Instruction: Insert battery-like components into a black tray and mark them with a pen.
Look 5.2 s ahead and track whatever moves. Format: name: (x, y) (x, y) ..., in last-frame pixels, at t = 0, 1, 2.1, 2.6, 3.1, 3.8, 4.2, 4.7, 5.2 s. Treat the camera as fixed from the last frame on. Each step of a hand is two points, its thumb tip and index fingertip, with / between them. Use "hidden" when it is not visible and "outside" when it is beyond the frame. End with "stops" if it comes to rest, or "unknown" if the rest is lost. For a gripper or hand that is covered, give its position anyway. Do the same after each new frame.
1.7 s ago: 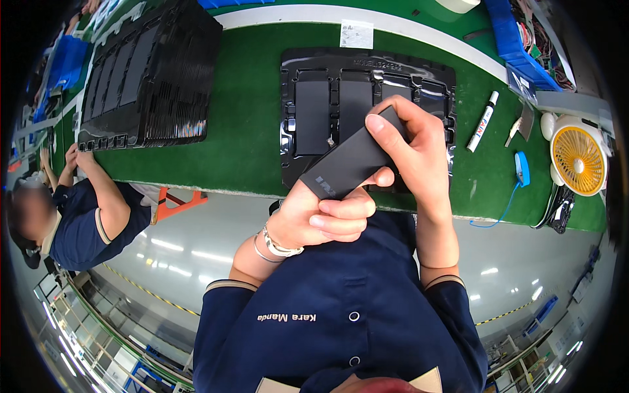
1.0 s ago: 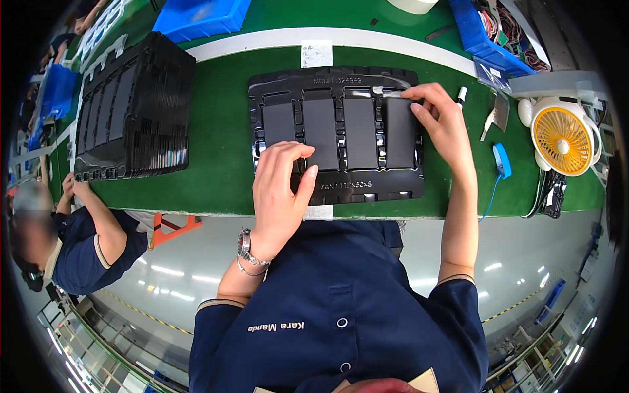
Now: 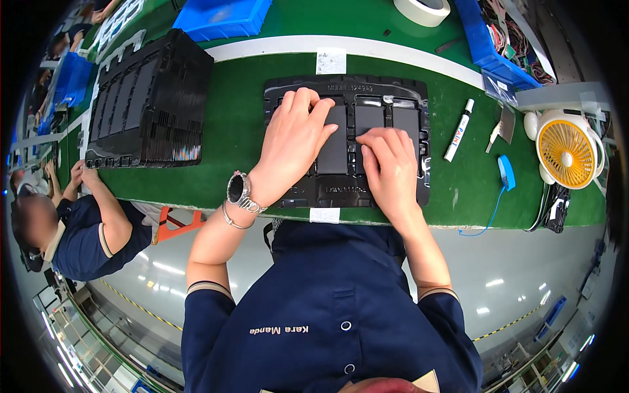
flat black battery: (407, 128) (407, 128) (407, 128) (407, 128) (407, 128) (407, 128) (407, 128) (422, 110) (145, 93)
flat black battery: (332, 140) (273, 162) (331, 139) (329, 140) (291, 179) (332, 139) (332, 139) (295, 103) (101, 116)
black plastic battery tray: (348, 140) (348, 140) (348, 140) (348, 140) (348, 140) (348, 140) (349, 138) (315, 116) (116, 120)
left hand: (329, 129)/(329, 100) (261, 115)/(277, 124) (295, 146)/(309, 153) (294, 146)/(308, 155) (277, 145)/(296, 113) (319, 123)/(317, 100) (278, 156)/(263, 135) (203, 156)/(187, 112) (74, 151)/(77, 136)
right hand: (369, 147)/(366, 140) (306, 206)/(309, 208) (338, 196)/(354, 199) (338, 193)/(354, 197) (325, 206)/(327, 222) (427, 161)/(424, 156) (424, 162)/(436, 150) (470, 156)/(462, 127) (377, 165)/(371, 143)

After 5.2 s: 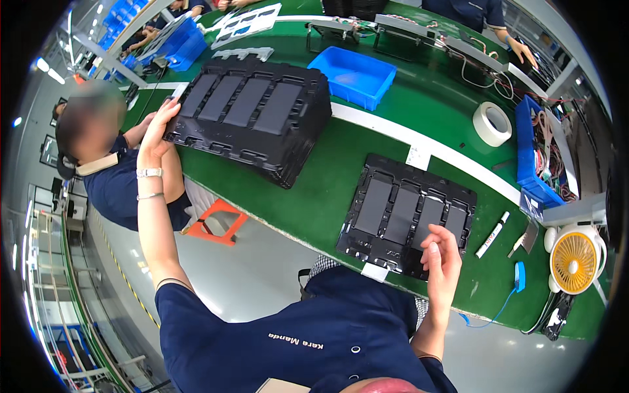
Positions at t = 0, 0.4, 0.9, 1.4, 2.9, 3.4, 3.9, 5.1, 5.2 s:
flat black battery: (374, 205) (374, 205) (374, 205) (374, 205) (379, 209) (395, 229) (381, 224) (397, 235) (396, 235)
black plastic battery tray: (236, 110) (247, 103) stops
white paint marker: (492, 235) (492, 235) (492, 235) (492, 235) (492, 235) (492, 235) (492, 235) (498, 248) (487, 270)
white marker cap: (505, 216) (505, 216) (505, 216) (505, 216) (505, 216) (505, 216) (505, 216) (502, 225) (470, 243)
left hand: (175, 106)/(182, 96) (200, 100)/(200, 93) (193, 108)/(192, 100) (345, 204)/(350, 189) (388, 234)/(379, 206) (386, 224)/(404, 235) (381, 224)/(399, 241) (385, 247)/(394, 231) (396, 265)/(409, 240)
right hand: (431, 243)/(431, 227) (432, 239)/(431, 224) (419, 229)/(416, 219) (389, 190)/(397, 184) (395, 230)/(393, 229) (420, 210)/(415, 202) (421, 202)/(416, 202) (495, 245)/(497, 237) (475, 261)/(481, 257)

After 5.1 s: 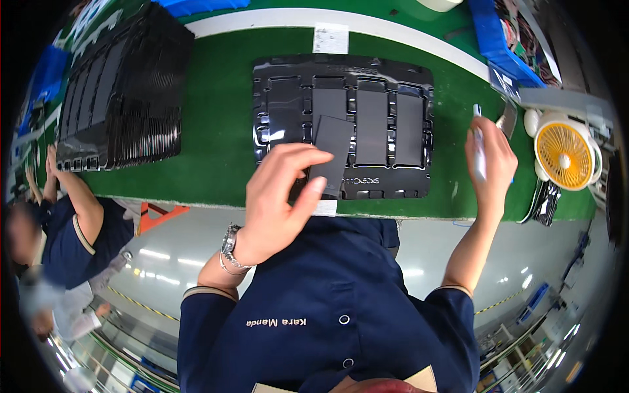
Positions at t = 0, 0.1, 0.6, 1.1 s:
white paint marker: (479, 144) (473, 187) (389, 242) (377, 195)
white marker cap: (477, 111) (440, 145) (325, 247) (267, 177)
left hand: (317, 182)/(321, 157) (341, 200)/(347, 165) (347, 269)/(328, 242) (284, 183)/(288, 174)
right hand: (472, 138)/(473, 128) (452, 170)/(460, 163) (356, 244)/(359, 231) (380, 203)/(376, 163)

